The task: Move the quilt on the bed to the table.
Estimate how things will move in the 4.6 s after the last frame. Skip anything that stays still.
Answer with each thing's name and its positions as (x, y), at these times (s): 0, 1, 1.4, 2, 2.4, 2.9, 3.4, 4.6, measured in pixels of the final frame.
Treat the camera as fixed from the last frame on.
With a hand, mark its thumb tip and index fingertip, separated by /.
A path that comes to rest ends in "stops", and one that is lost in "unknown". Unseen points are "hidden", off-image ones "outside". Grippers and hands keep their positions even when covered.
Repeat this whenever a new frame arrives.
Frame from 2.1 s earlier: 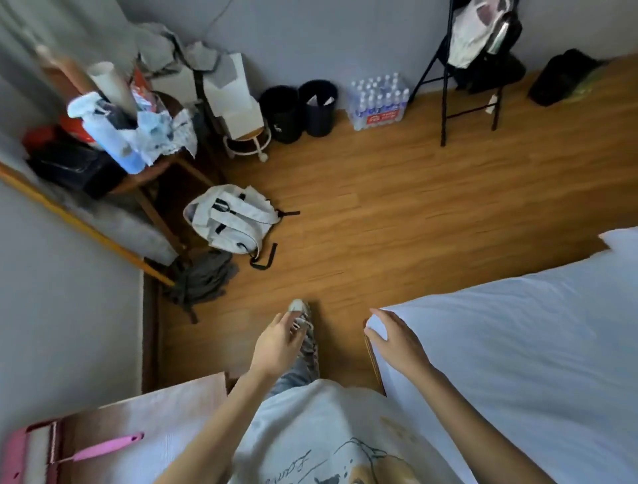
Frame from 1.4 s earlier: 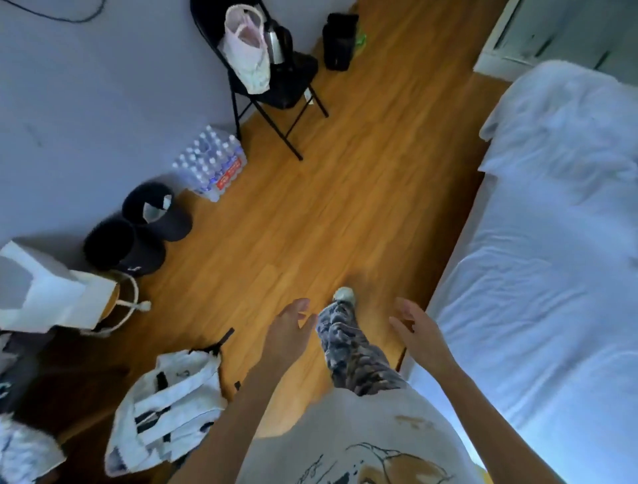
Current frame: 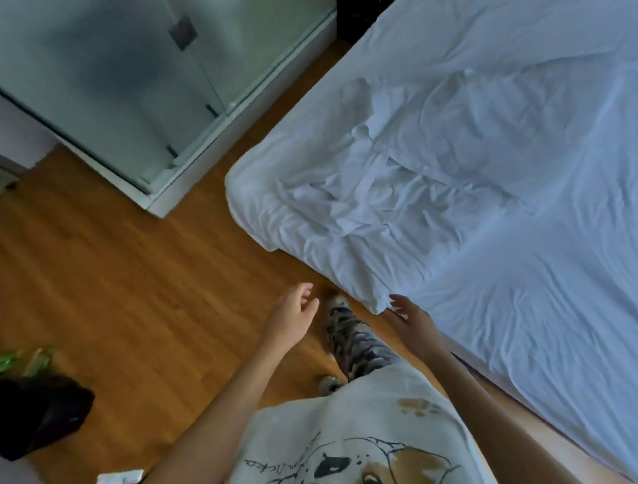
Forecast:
white quilt: (409, 175) (398, 139) (374, 127) (340, 12) (315, 9) (306, 28) (324, 41) (388, 60)
left hand: (316, 296)/(312, 283) (335, 184)/(350, 177) (315, 154)/(331, 150) (303, 64)/(315, 64) (301, 79)/(323, 70) (297, 85)/(296, 89) (283, 91)/(279, 87) (395, 78)/(406, 88)
right hand: (384, 312)/(388, 297) (394, 254)/(411, 284) (374, 211)/(374, 214) (291, 99)/(297, 104) (243, 79)/(246, 82) (240, 85)/(247, 94) (284, 91)/(292, 108) (401, 105)/(406, 117)

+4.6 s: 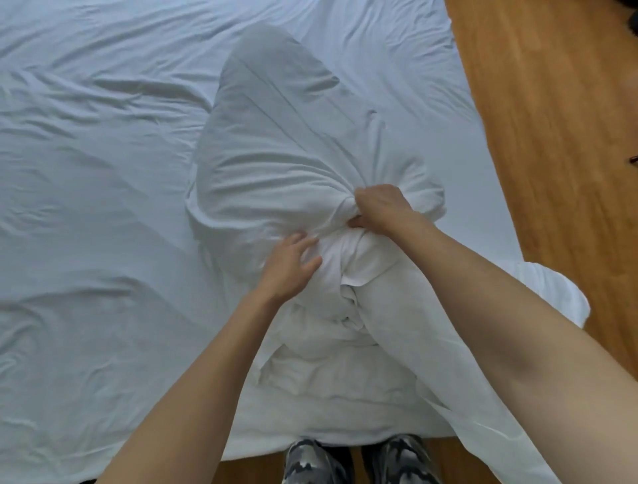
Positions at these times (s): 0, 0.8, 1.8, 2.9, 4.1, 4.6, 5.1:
white quilt: (344, 254) (366, 247) (409, 311) (530, 440) (458, 402) (404, 371) (395, 377)
left hand: (317, 255)/(314, 233) (239, 183)/(190, 183) outside/(600, 421) outside/(479, 373) (271, 246)/(245, 267) (260, 282)/(225, 273) (236, 316)/(234, 323)
right hand: (347, 218)/(360, 197) (435, 408)/(447, 399) (494, 273)/(514, 210) (628, 409)/(634, 390) (540, 347)/(575, 356) (478, 343)/(510, 349) (473, 322)/(504, 329)

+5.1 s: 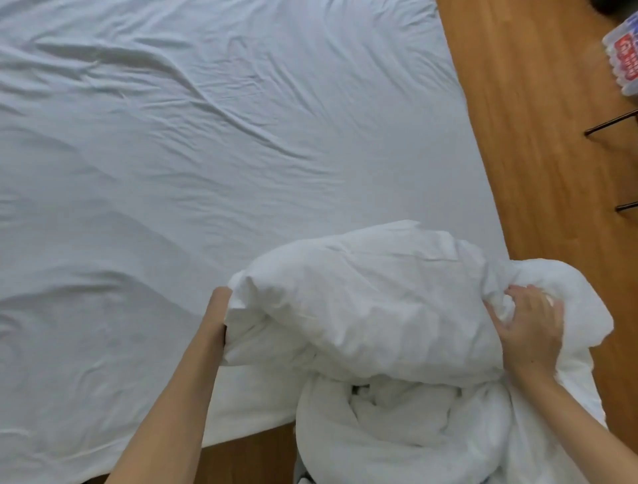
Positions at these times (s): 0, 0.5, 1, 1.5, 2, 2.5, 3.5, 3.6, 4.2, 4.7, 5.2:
white quilt: (409, 349) (553, 401) outside (616, 419) outside outside (533, 329) (539, 321) (517, 301) (499, 297) (489, 302)
left hand: (243, 304)/(242, 311) (449, 349)/(414, 345) outside/(587, 414) outside outside/(600, 404) outside (518, 339)/(537, 304) (525, 309)/(529, 275) (561, 339)/(533, 256) (514, 285)/(499, 237) (507, 293)/(486, 271)
right hand: (481, 295)/(502, 298) (534, 375)/(545, 319) outside outside/(630, 340) outside outside (621, 359)/(604, 347) (631, 334)/(602, 322) (580, 290)/(563, 294) (586, 364)/(606, 381) (573, 355)/(570, 348)

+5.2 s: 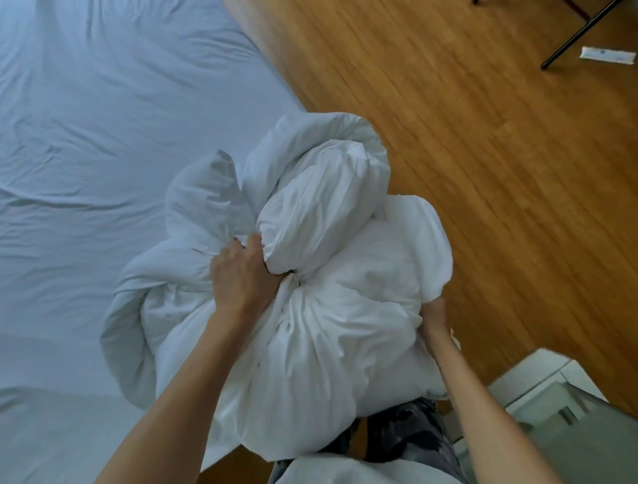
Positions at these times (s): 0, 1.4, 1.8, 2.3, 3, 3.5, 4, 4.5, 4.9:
white quilt: (289, 284) outside outside outside outside outside outside outside outside

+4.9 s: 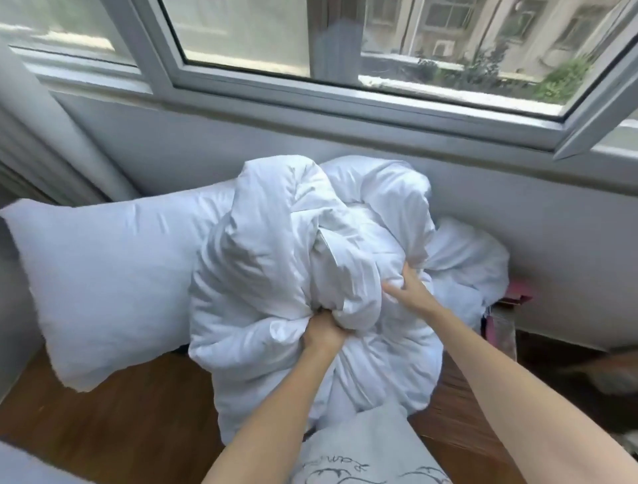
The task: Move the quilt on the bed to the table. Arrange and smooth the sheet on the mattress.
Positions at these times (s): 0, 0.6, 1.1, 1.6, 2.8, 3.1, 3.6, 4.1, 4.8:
white quilt: (334, 284) (325, 285) (289, 302) (294, 313) (294, 313) (294, 313) (294, 313) hidden hidden
white bed sheet: (25, 467) (25, 467) (25, 467) (25, 467) (25, 467) (25, 467) (25, 467) (25, 467) outside
left hand: (346, 317)/(337, 317) (366, 369)/(335, 342) (439, 385)/(404, 359) (463, 439)/(428, 419) outside outside outside outside outside
right hand: (377, 281)/(396, 263) (415, 319)/(433, 298) (518, 382)/(516, 355) (561, 437)/(548, 406) outside outside outside outside outside

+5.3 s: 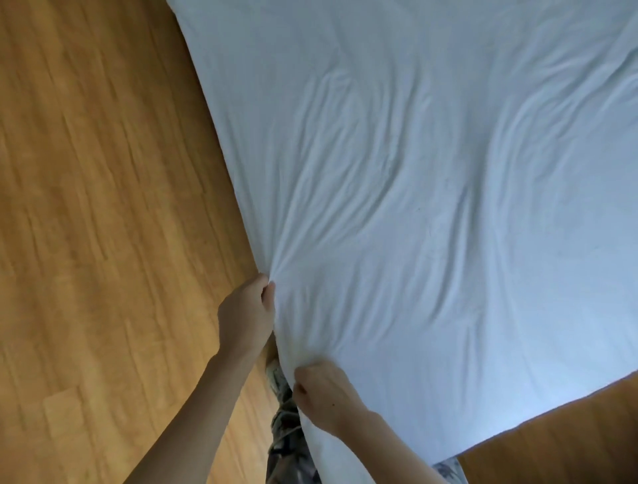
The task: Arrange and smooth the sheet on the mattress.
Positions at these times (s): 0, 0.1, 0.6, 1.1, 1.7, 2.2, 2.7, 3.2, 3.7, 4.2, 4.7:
white bed sheet: (439, 190) (438, 187) (434, 187) (427, 210) (431, 217) (437, 217) (429, 202) (479, 186) (448, 185) (478, 192) (525, 179)
left hand: (268, 283)/(261, 308) (257, 294)/(248, 318) (246, 303)/(247, 322) (308, 396)/(306, 394) (314, 461)/(319, 476) (286, 465)/(278, 445) (518, 302)/(510, 272) (584, 364)/(575, 324) (544, 179)/(548, 152) (578, 314)/(571, 282) (637, 254)/(608, 233)
right hand: (301, 381)/(312, 397) (294, 396)/(307, 407) (296, 394)/(294, 401) outside/(365, 443) (356, 462)/(364, 468) (380, 463)/(384, 466) (542, 278)/(550, 246) (598, 342)/(578, 310) (554, 188)/(548, 163) (575, 321)/(560, 291) outside

